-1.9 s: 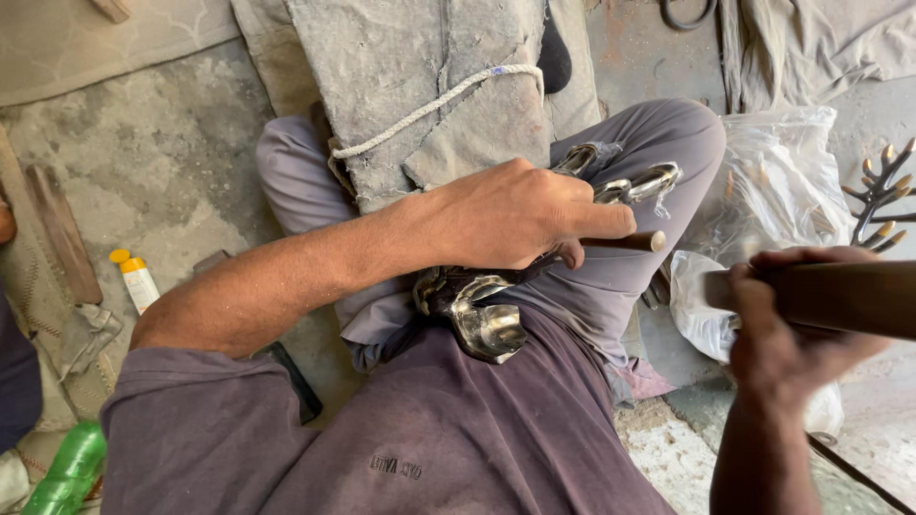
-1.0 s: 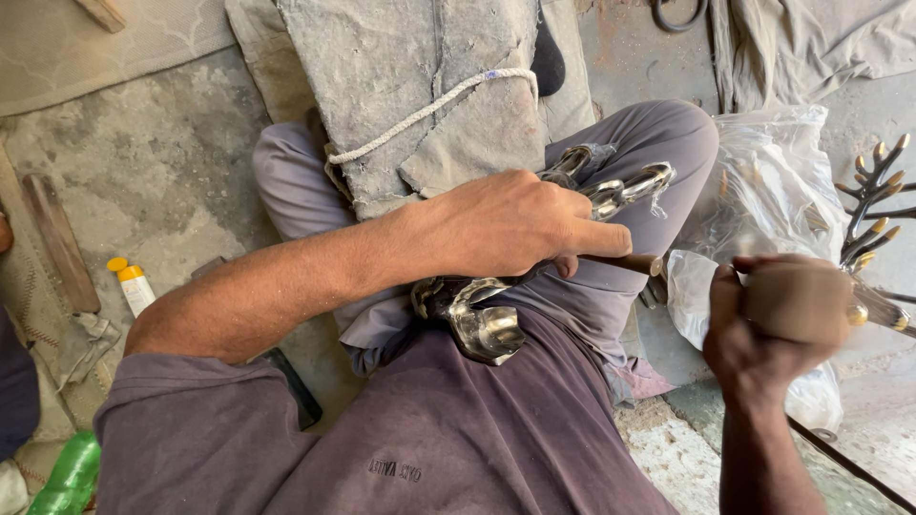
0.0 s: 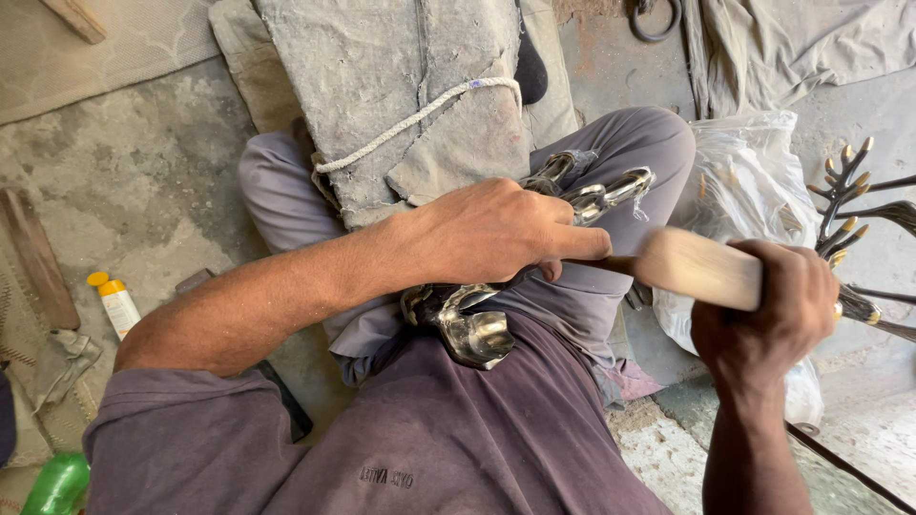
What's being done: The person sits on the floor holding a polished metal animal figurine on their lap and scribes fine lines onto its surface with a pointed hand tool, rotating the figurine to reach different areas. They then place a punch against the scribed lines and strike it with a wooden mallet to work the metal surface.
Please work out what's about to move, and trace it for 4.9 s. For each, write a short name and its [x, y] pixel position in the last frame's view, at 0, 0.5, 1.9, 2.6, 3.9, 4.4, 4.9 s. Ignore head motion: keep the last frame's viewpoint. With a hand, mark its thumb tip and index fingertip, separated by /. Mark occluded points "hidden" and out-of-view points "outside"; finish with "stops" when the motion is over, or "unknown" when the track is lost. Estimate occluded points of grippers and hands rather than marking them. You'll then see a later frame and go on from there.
wooden mallet: [723, 276] [825, 290] [739, 262] [705, 154] [624, 193] [598, 211] [599, 237]
metal punch: [598, 260] [584, 245] [563, 227] [501, 190] [483, 218] [472, 208] [463, 199]
left hand: [560, 243]/[599, 246] [550, 240]/[612, 232] [552, 231]/[579, 217] [523, 223]/[509, 167] [500, 235]/[478, 202] [504, 246]/[489, 217] [497, 250]/[482, 221]
right hand: [726, 245]/[739, 242] [745, 277]/[782, 249] [772, 271]/[783, 247] [756, 202]/[775, 124] [702, 214]/[665, 132] [716, 229]/[658, 162] [705, 232]/[644, 158]

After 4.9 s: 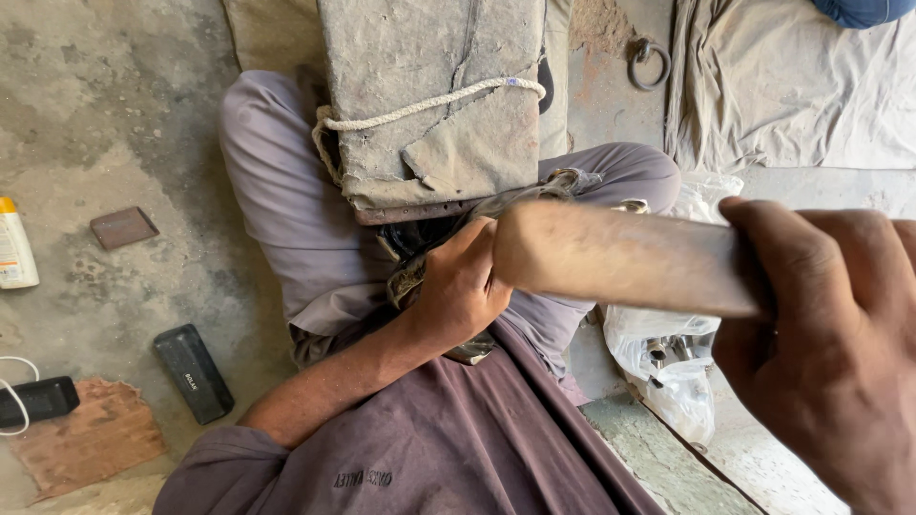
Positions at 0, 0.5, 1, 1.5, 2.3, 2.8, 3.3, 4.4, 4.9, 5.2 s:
wooden mallet: [661, 263] [723, 301] [804, 241] [825, 245] [874, 231] [744, 262] [741, 254] [761, 286] [840, 330] [707, 306]
metal punch: [511, 198] [501, 187] [612, 215] [621, 222] [614, 228] [613, 231] [608, 228] [589, 227] [565, 280] [564, 282]
left hand: [532, 255]/[526, 224] [531, 213]/[521, 197] [599, 241]/[638, 200] [590, 232]/[638, 211] [576, 228]/[623, 218] [573, 230]/[622, 226] [571, 231]/[634, 216] [585, 256]/[614, 214] [552, 292]/[588, 265] [547, 295]/[590, 261]
right hand: [756, 277]/[735, 202] [758, 299]/[789, 240] [776, 281]/[833, 258] [748, 270]/[794, 244] [771, 276]/[793, 247] [771, 289]/[803, 252] [749, 305]/[776, 266] [753, 312]/[795, 286] [731, 340]/[769, 311] [733, 325]/[760, 289]

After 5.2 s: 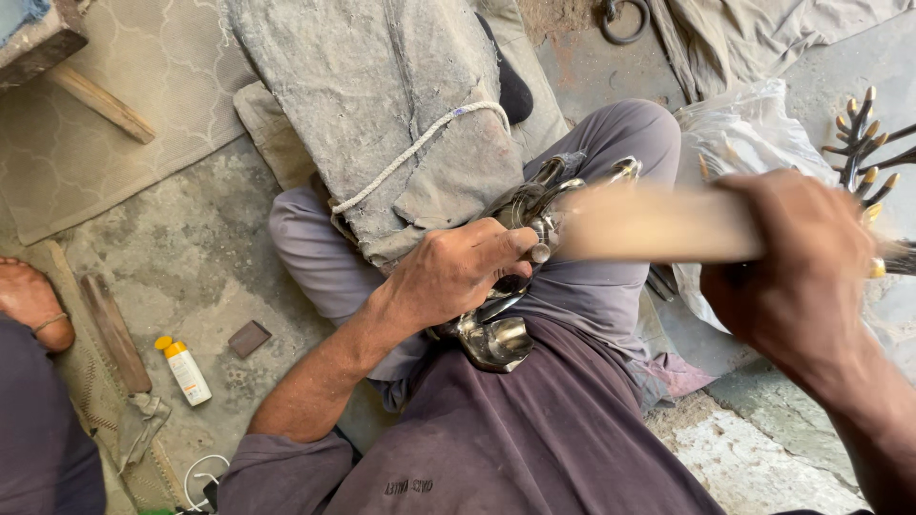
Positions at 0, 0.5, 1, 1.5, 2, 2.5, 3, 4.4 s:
wooden mallet: [687, 225] [681, 235] [670, 237] [688, 222] [778, 202] [698, 235] [666, 244] [803, 234]
right hand: [728, 233]/[729, 186] [729, 223]/[724, 200] [733, 230]/[715, 200] [725, 217]/[716, 189] [714, 209]/[719, 194] [723, 228]/[732, 202] [713, 220]/[713, 207] [724, 237]/[747, 203]

